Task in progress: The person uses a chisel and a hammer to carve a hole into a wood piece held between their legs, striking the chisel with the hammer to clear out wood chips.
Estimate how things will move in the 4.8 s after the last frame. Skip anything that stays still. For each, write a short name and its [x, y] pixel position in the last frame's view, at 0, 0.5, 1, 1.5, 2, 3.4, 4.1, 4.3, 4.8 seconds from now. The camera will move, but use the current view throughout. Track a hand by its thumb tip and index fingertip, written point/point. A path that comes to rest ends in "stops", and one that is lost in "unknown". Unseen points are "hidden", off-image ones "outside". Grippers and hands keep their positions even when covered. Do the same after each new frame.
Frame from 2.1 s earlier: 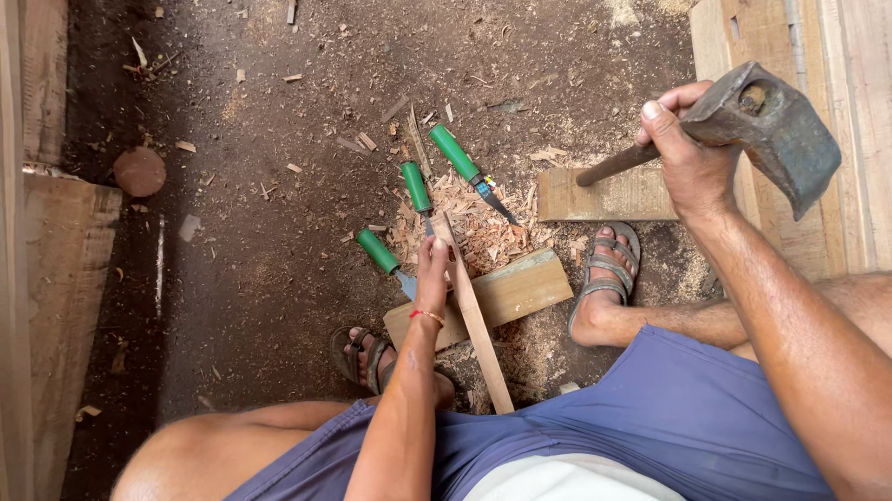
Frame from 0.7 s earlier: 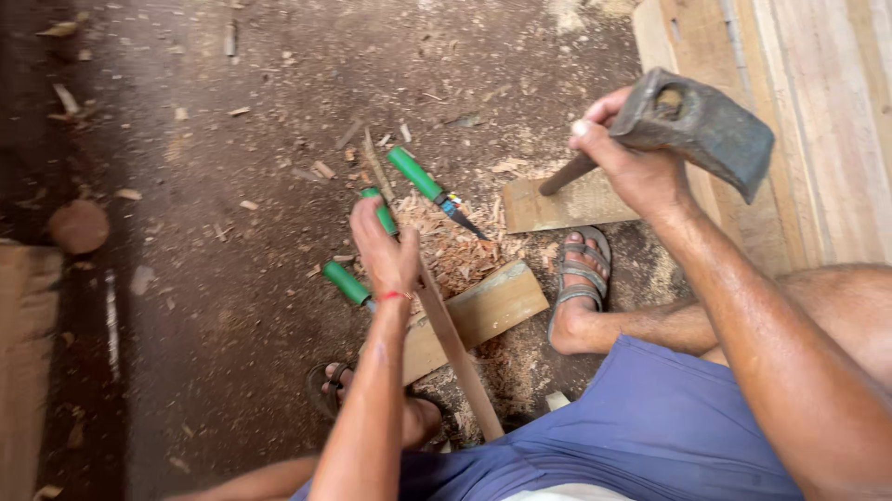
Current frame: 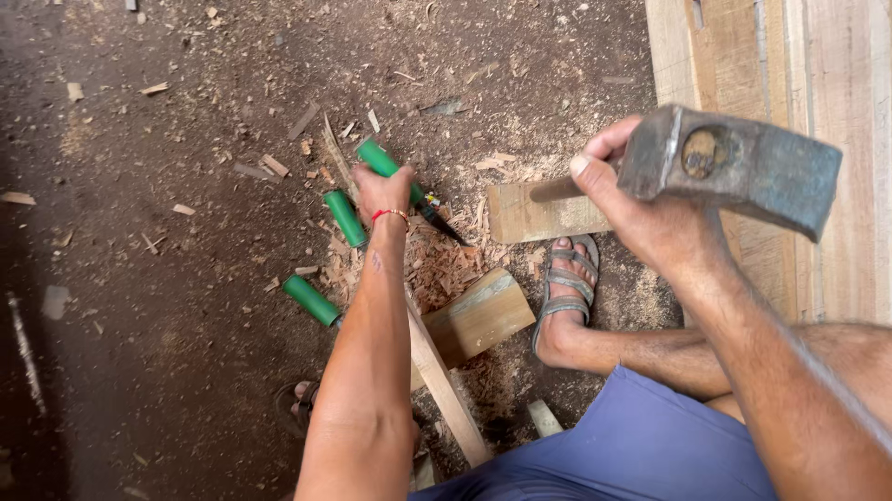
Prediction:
adze-style hammer with wooden handle: [683, 167] [674, 141] [667, 112] [672, 112] [665, 115] [657, 124] [642, 132] [633, 137] [597, 199]
narrow green-handled chisel: [404, 186] [409, 297] [332, 415] [338, 391] [342, 386] [365, 372] [386, 369] [389, 369] [382, 378]
left hand: [409, 176]/[377, 166] [422, 284]/[431, 260] [390, 336]/[372, 325] [394, 322]/[379, 304] [398, 327]/[388, 312] [416, 328]/[413, 310] [435, 327]/[429, 304] [435, 329]/[431, 306] [427, 332]/[422, 314]
right hand: [577, 168]/[588, 164] [579, 154]/[586, 151] [585, 137]/[588, 132] [582, 136]/[591, 126] [578, 142]/[589, 128] [567, 153]/[578, 140] [557, 164]/[566, 149] [550, 169]/[559, 156] [504, 235]/[520, 197]

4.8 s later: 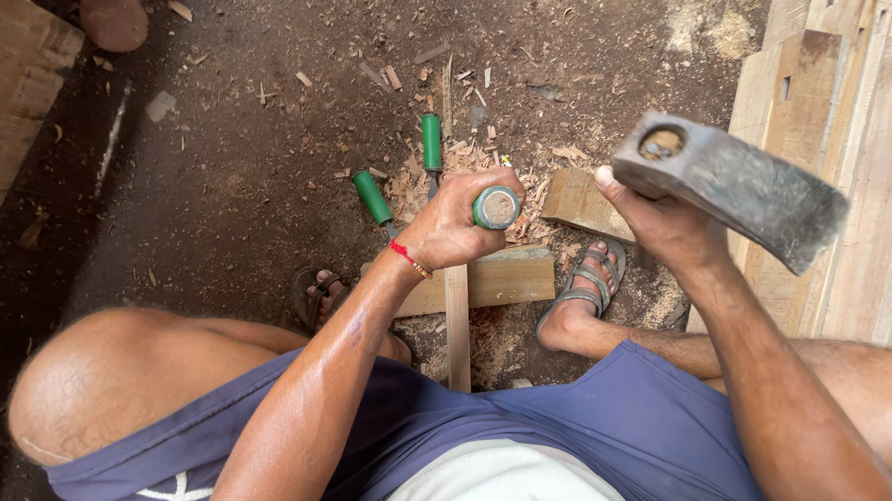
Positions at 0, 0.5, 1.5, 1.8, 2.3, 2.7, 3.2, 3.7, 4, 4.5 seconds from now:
adze-style hammer with wooden handle: [690, 178] [621, 233] [613, 231] [596, 243] [721, 217] [737, 175] [742, 162] [752, 165] stops
narrow green-handled chisel: [488, 213] [478, 214] hidden hidden [464, 147] [476, 166] [501, 188] [522, 212] [525, 212] [529, 219]
long narrow wood piece with a slot: [457, 301] [457, 301] [457, 301] [457, 301] [462, 272] [457, 280] stops
left hand: [501, 234]/[510, 211] [507, 243]/[530, 196] [503, 247]/[524, 201] [501, 249]/[511, 227] [532, 173]/[503, 160] [524, 179]/[501, 166] [546, 209]/[528, 186] [556, 240]/[547, 205] [559, 243]/[550, 209] [558, 247]/[554, 213]
right hand: [601, 182]/[621, 163] [563, 244]/[579, 216] [570, 244]/[580, 238] [558, 239]/[557, 233] [615, 182]/[636, 184] [684, 149]/[696, 169] [701, 134]/[713, 152] [686, 142]/[704, 157] [685, 145]/[702, 155] [677, 141]/[694, 158]

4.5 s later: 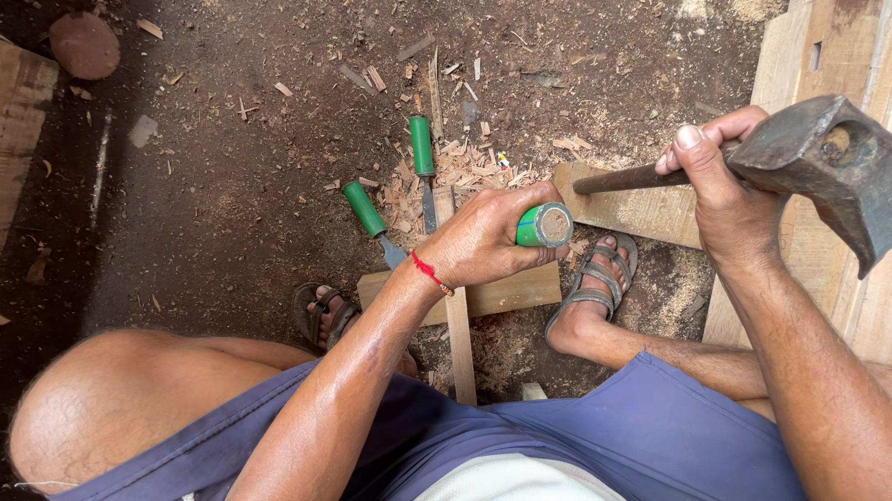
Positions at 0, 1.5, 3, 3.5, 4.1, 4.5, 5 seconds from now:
adze-style hammer with wooden handle: [764, 160] [688, 232] [700, 132] [676, 143] [554, 187] [565, 198] [606, 235]
narrow green-handled chisel: [531, 230] [495, 224] [400, 209] [403, 212] [425, 232] hidden hidden
left hand: [563, 257]/[557, 222] [519, 249]/[527, 220] [413, 217]/[394, 206] [419, 225]/[404, 211] [470, 225]/[453, 185] [476, 231]/[458, 179] [494, 231]/[470, 186]
right hand: [685, 132]/[704, 148] [559, 235]/[551, 205] [585, 188]/[605, 182] [571, 202]/[582, 164] [490, 204]/[484, 177] [498, 203]/[487, 183] [513, 253]/[515, 222]

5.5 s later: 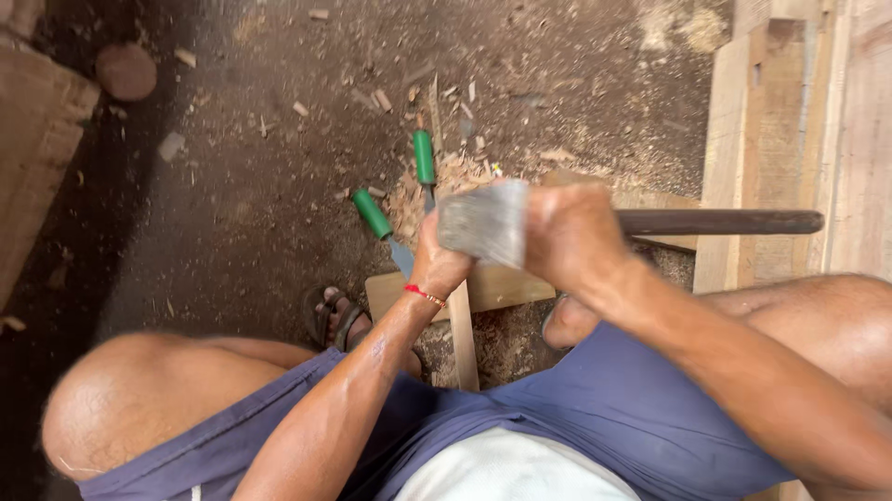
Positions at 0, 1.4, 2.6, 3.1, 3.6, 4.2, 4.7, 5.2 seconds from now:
adze-style hammer with wooden handle: [571, 223] [723, 139] [698, 129] [671, 116] [664, 121] [661, 123] [659, 125] [652, 130]
narrow green-handled chisel: hidden [456, 236] [450, 171] [477, 282] [472, 272] [472, 272] [462, 260] [484, 260]
long narrow wood piece with a slot: [460, 303] [460, 303] [448, 287] [442, 253] stops
left hand: [493, 229]/[482, 202] [475, 250]/[471, 231] [476, 188]/[471, 167] [513, 324]/[509, 299] [512, 309]/[505, 284] [508, 309]/[501, 283] [499, 275]/[484, 258] [528, 285]/[514, 262]
right hand: [503, 227]/[513, 222] [663, 122]/[689, 126] [631, 126]/[659, 126] [618, 121]/[644, 120] [615, 129]/[642, 125] [611, 128]/[636, 125] [609, 132]/[634, 127] [600, 134]/[627, 134]

